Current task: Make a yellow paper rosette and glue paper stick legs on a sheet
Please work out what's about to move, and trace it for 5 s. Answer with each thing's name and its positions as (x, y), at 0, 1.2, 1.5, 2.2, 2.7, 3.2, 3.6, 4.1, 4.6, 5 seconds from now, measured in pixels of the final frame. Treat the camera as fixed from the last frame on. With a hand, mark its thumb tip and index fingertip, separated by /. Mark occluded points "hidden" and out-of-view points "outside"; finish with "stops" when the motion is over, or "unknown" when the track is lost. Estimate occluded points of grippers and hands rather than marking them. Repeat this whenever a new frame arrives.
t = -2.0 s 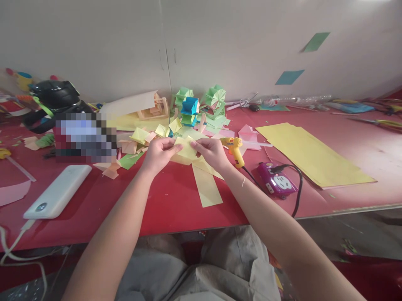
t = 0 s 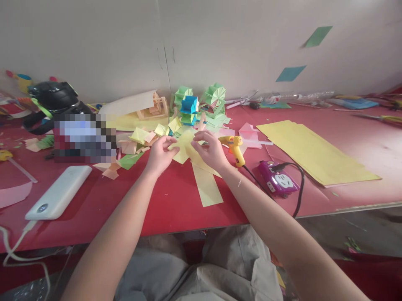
left hand: (181, 148)/(176, 142) (183, 151)/(182, 141) (185, 150)/(189, 139) (184, 146)/(187, 142) (179, 147)/(176, 141) (184, 154)/(183, 142) (182, 160)/(186, 144) (187, 163)/(190, 146) (184, 151)/(180, 145) (180, 149)/(177, 142)
right hand: (193, 143)/(193, 143) (194, 146)/(196, 139) (197, 147)/(195, 141) (195, 145)/(192, 142) (188, 153)/(185, 142) (186, 154)/(182, 156) (186, 154)/(187, 153) (185, 158)/(190, 153) (187, 147)/(192, 136) (186, 147)/(191, 148)

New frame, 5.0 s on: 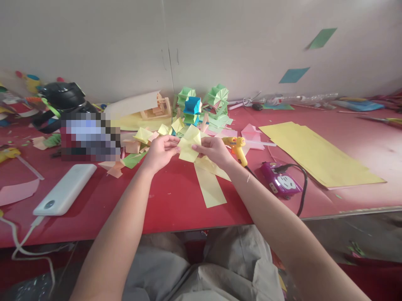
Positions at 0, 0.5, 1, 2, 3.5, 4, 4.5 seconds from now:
left hand: (183, 148)/(180, 142) (180, 146)/(177, 139) (178, 145)/(176, 141) (184, 143)/(183, 140) (181, 141)/(178, 136) (180, 141)/(177, 136) (183, 140)/(179, 137)
right hand: (190, 147)/(194, 148) (193, 145)/(198, 150) (194, 143)/(199, 149) (190, 146)/(186, 141) (189, 142)/(191, 146) (189, 146)/(193, 151) (188, 146)/(196, 154)

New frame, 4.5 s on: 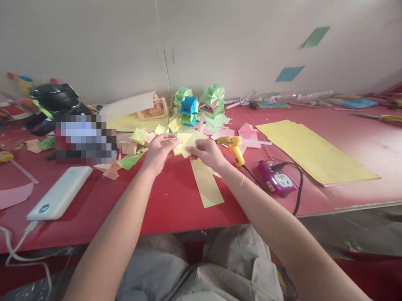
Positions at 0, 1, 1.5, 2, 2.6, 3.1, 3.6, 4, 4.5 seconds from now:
small folded yellow paper: (183, 145) (182, 144) (182, 145) (184, 143) (183, 158) (181, 153) (179, 148) (181, 148) (181, 151)
left hand: (180, 141)/(176, 137) (184, 148)/(179, 140) (180, 151)/(177, 145) (186, 148)/(181, 139) (189, 150)/(186, 146) (182, 142)/(179, 144) (185, 147)/(179, 138) (185, 147)/(181, 139) (187, 150)/(182, 141)
right hand: (185, 146)/(193, 154) (186, 148)/(192, 154) (188, 147)/(194, 152) (190, 142)/(194, 146) (183, 152)/(191, 158) (185, 148)/(193, 156) (186, 146)/(185, 140) (186, 151)/(180, 138) (187, 152)/(179, 143)

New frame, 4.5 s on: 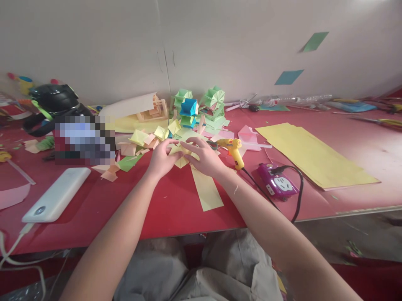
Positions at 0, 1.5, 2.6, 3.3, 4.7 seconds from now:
small folded yellow paper: (180, 153) (185, 159) (183, 157) (182, 154) (185, 152)
left hand: (186, 153)/(181, 143) (186, 157)/(182, 159) (180, 154)/(179, 154) (180, 150)/(178, 146) (182, 147)/(182, 146)
right hand: (186, 154)/(178, 145) (190, 154)/(188, 155) (191, 154)/(184, 154) (189, 150)/(182, 152) (193, 150)/(185, 151)

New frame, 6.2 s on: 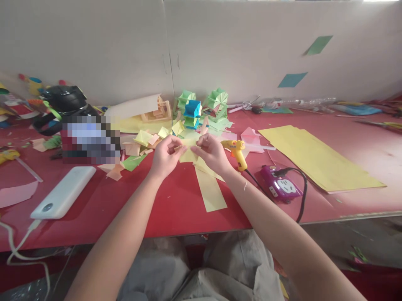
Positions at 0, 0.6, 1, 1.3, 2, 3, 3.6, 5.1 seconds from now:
small folded yellow paper: (189, 150) (188, 153) (190, 153) (193, 156) (195, 151) (190, 153) (190, 158) (194, 157)
left hand: (190, 148)/(182, 145) (188, 151)/(188, 147) (190, 150)/(190, 151) (191, 153)/(192, 154) (197, 157)/(197, 151) (186, 147)/(187, 153) (188, 155)/(185, 161) (190, 153)/(187, 152)
right hand: (191, 148)/(199, 145) (190, 151)/(188, 150) (188, 149)/(191, 148) (190, 149)/(193, 149) (189, 146)/(197, 153) (193, 149)/(193, 155) (189, 154)/(191, 156) (193, 146)/(197, 154)

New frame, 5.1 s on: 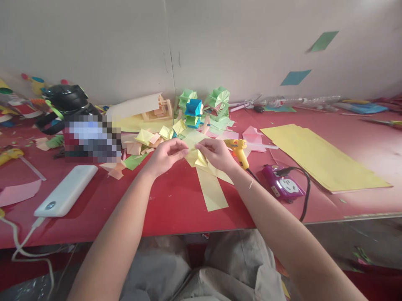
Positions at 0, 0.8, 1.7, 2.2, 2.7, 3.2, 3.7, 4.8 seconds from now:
small folded yellow paper: (195, 156) (189, 152) (188, 152) (188, 152) (188, 149) (186, 144) (187, 147) (189, 149)
left hand: (192, 152)/(188, 151) (189, 148)/(186, 147) (189, 149)/(185, 148) (186, 150)/(185, 146) (186, 140)/(188, 145) (192, 153)/(185, 135) (193, 154)/(190, 140) (189, 146)/(187, 144)
right hand: (194, 145)/(199, 153) (192, 148)/(195, 151) (191, 150)/(192, 151) (191, 150)/(194, 146) (194, 147)/(193, 146) (193, 147)/(192, 139) (193, 145)/(194, 143) (192, 146)/(195, 148)

